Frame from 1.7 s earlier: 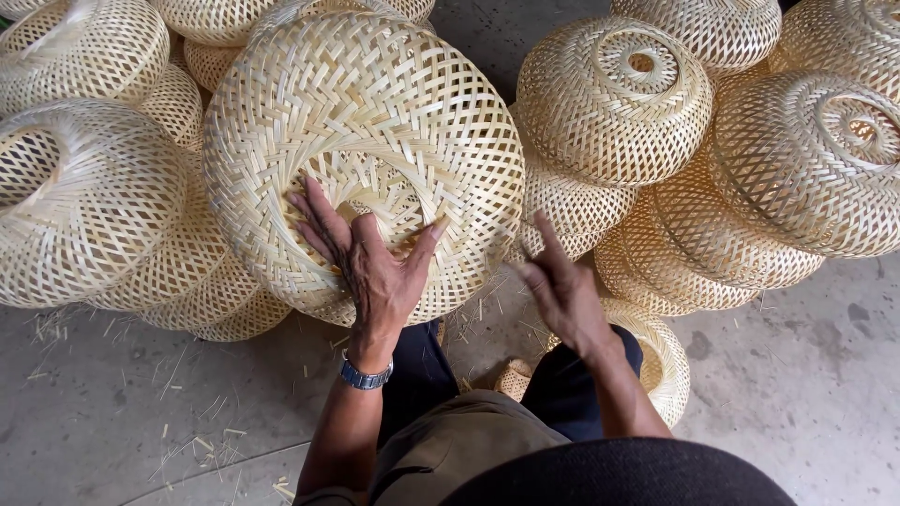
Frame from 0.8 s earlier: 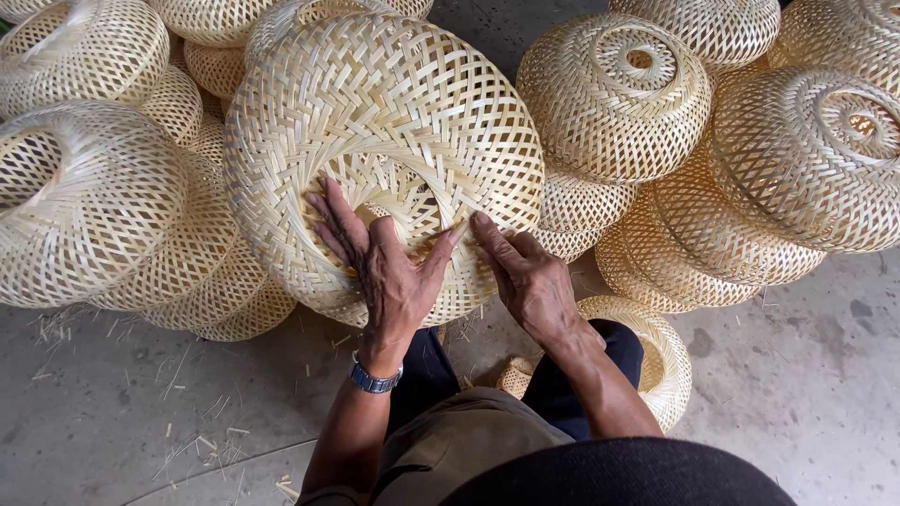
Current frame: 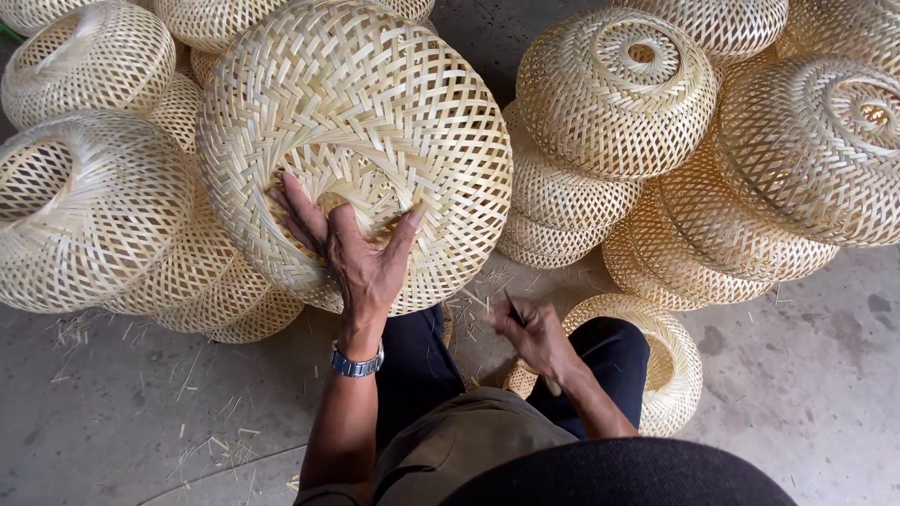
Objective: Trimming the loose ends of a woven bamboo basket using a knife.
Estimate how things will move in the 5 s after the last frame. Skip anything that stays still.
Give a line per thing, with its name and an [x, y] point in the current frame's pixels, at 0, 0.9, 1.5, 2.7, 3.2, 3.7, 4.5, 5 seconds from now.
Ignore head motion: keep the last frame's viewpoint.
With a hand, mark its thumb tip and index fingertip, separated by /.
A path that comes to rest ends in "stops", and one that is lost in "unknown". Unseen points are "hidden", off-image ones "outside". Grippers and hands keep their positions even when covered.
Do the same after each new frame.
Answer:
round woven bamboo basket: [353, 155] [397, 160] [421, 187] [423, 203] [431, 208] [428, 189] [402, 179] [398, 182]
knife with wooden handle: [534, 351] [543, 308] [552, 265] [545, 276] stops
left hand: [417, 216]/[363, 216] [390, 225]/[360, 207] [401, 242]/[376, 214] [408, 236]/[387, 221] [410, 236]/[394, 222] [410, 236]/[387, 222] [433, 238]/[380, 220] [434, 242]/[376, 220]
right hand: [490, 322]/[493, 328] [563, 269]/[550, 246] [511, 288]/[507, 240] [505, 307]/[504, 254] [503, 306]/[503, 256] [521, 315]/[527, 265] [500, 276]/[506, 243] [500, 283]/[505, 253]

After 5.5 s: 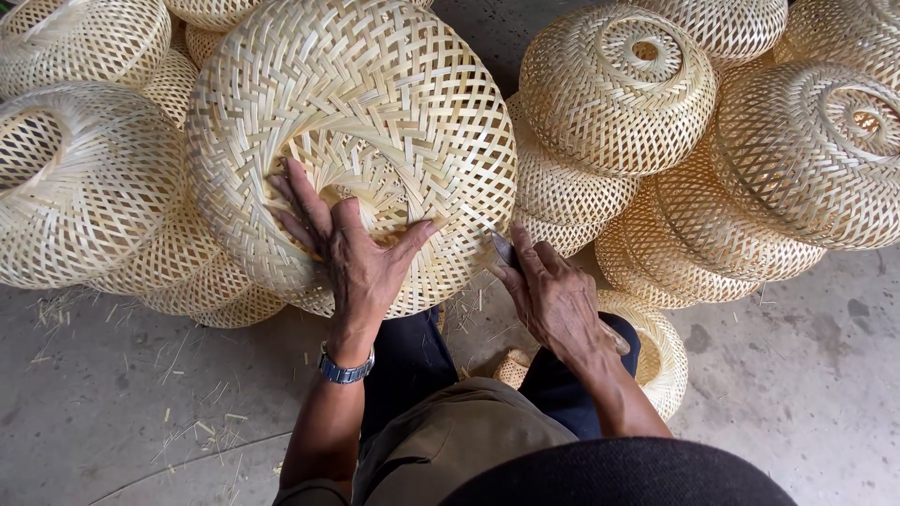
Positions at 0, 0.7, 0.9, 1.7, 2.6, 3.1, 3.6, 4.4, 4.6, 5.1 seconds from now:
knife with wooden handle: [555, 292] [553, 300] [546, 315] [517, 378] [546, 271] [541, 273] [540, 278] [538, 285] [531, 287] [531, 324]
left hand: [438, 225]/[362, 202] [435, 228]/[358, 204] [436, 232]/[362, 208] [410, 202]/[341, 196] [434, 212]/[355, 194] [440, 223]/[359, 201] [434, 219]/[359, 205] [442, 218]/[365, 200] stops
right hand: [500, 273]/[518, 220] [491, 269]/[488, 221] [495, 265]/[490, 223] [460, 404]/[443, 380] [493, 256]/[517, 189] [485, 250]/[496, 189] [451, 341]/[429, 304] [486, 268]/[501, 206] [481, 273]/[493, 208] [468, 282]/[455, 242]

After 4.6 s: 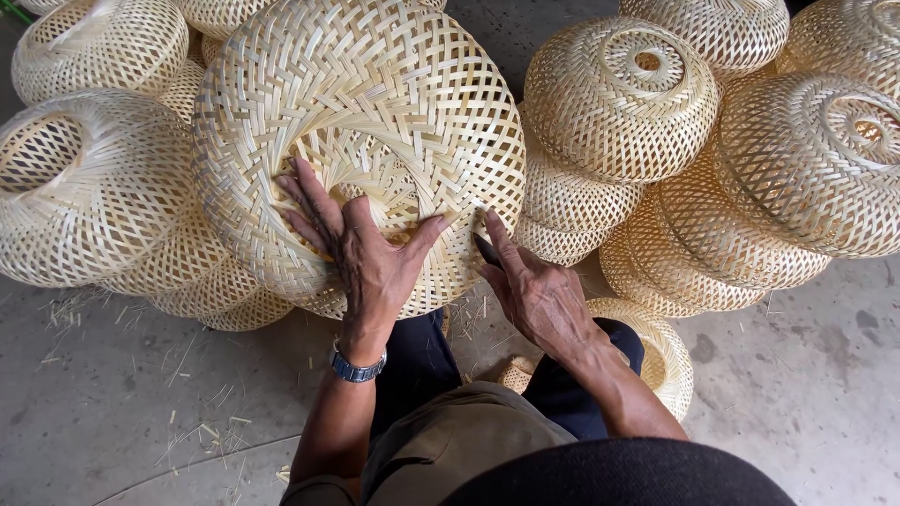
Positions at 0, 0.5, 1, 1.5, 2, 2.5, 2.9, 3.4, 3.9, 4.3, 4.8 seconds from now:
round woven bamboo basket: [360, 155] [355, 160] [368, 165] [371, 146] [373, 153] [371, 197] [364, 211] [351, 213] [345, 214] [342, 214] [353, 210]
knife with wooden handle: [533, 288] [533, 325] [533, 358] [563, 338] [529, 271] [567, 318] [547, 339] [479, 279] [500, 273] [516, 268] [534, 262]
left hand: [448, 219]/[373, 202] [446, 218]/[371, 207] [450, 219]/[377, 207] [447, 239]/[374, 199] [463, 257]/[400, 218] [442, 269]/[381, 235] [430, 275]/[371, 245] [433, 274]/[374, 256] [433, 274]/[372, 258] [427, 272]/[370, 260] [424, 273]/[367, 254]
right hand: [484, 274]/[496, 210] [472, 283]/[458, 243] [462, 353]/[432, 318] [552, 270]/[557, 225] [485, 255]/[514, 194] [537, 243]/[537, 216] [517, 280]/[531, 254] [443, 261]/[461, 212] [432, 261]/[438, 219] [428, 261]/[431, 222] [493, 244]/[462, 229]

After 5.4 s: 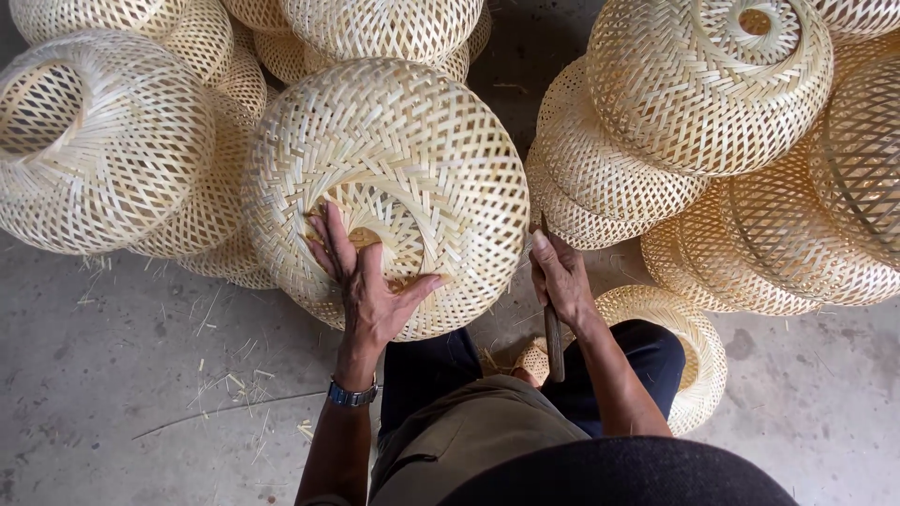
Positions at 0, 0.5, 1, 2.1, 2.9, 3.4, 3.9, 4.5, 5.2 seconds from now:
round woven bamboo basket: [385, 198] [409, 205] [423, 153] [420, 153] [429, 165] [426, 164] [429, 172] [419, 150] [420, 150]
knife with wooden handle: [550, 302] [545, 321] [556, 346] [632, 294] [657, 282] [646, 295] [617, 290] [716, 291] [641, 298]
left hand: [442, 280]/[384, 248] [419, 251]/[376, 233] [440, 212]/[394, 206] [483, 246]/[420, 207] [486, 264]/[427, 229] [487, 265]/[429, 223] [479, 263]/[424, 223] [484, 257]/[426, 220] [485, 266]/[432, 218]
right hand: [538, 241]/[528, 245] [504, 295]/[524, 250] [553, 288]/[532, 281] [547, 279]/[544, 218] [588, 236]/[574, 207] [536, 296]/[515, 234] [529, 280]/[498, 248] [631, 221]/[631, 174] [532, 291]/[510, 237]

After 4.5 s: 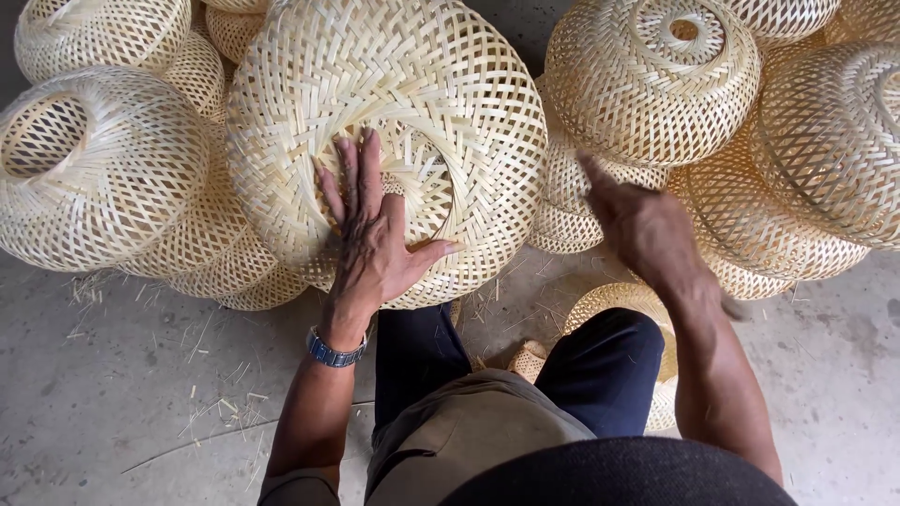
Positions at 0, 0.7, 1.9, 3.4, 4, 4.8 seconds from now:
round woven bamboo basket: [387, 149] [387, 149] [426, 148] [418, 143] [428, 160] [396, 138]
knife with wooden handle: [668, 257] [599, 267] [562, 286] [569, 274] [579, 284] [595, 300]
left hand: [456, 245]/[399, 214] [457, 253]/[403, 211] [436, 218]/[387, 181] [424, 221]/[378, 189] [377, 231]/[364, 159] [397, 237]/[354, 190]
right hand: [586, 201]/[583, 159] [501, 271]/[476, 222] [522, 253]/[542, 212] [528, 264]/[532, 250] [537, 265]/[553, 209] [518, 271]/[549, 198]

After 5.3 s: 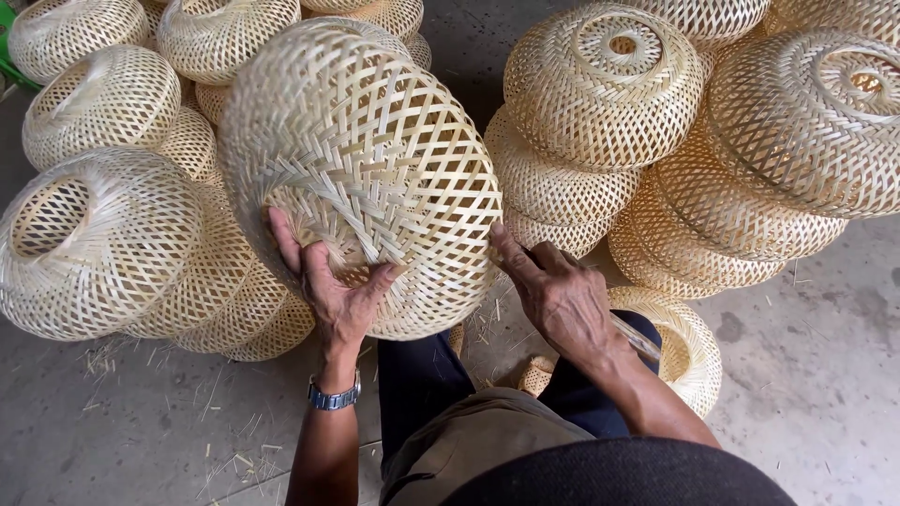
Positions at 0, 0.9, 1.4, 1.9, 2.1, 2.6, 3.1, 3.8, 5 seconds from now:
round woven bamboo basket: [363, 183] [429, 239] [428, 223] [420, 206] [416, 204] [418, 205] [411, 200] [414, 207] [415, 210]
knife with wooden handle: [579, 299] [621, 257] [543, 281] [571, 305] [592, 308] [589, 305] [603, 310] hidden [583, 304]
left hand: [397, 272]/[339, 246] [387, 255]/[383, 234] [380, 257]/[381, 220] [373, 263]/[373, 215] [373, 264]/[371, 214] [377, 267]/[373, 217] [379, 267]/[368, 229] [377, 274]/[372, 232] [371, 274]/[366, 222]
right hand: [515, 274]/[501, 227] [573, 231]/[573, 192] [493, 293]/[502, 264] [522, 290]/[519, 245] [525, 287]/[533, 234] [509, 288]/[523, 234] [513, 292]/[524, 233] [505, 285]/[498, 239] [503, 294]/[495, 247]

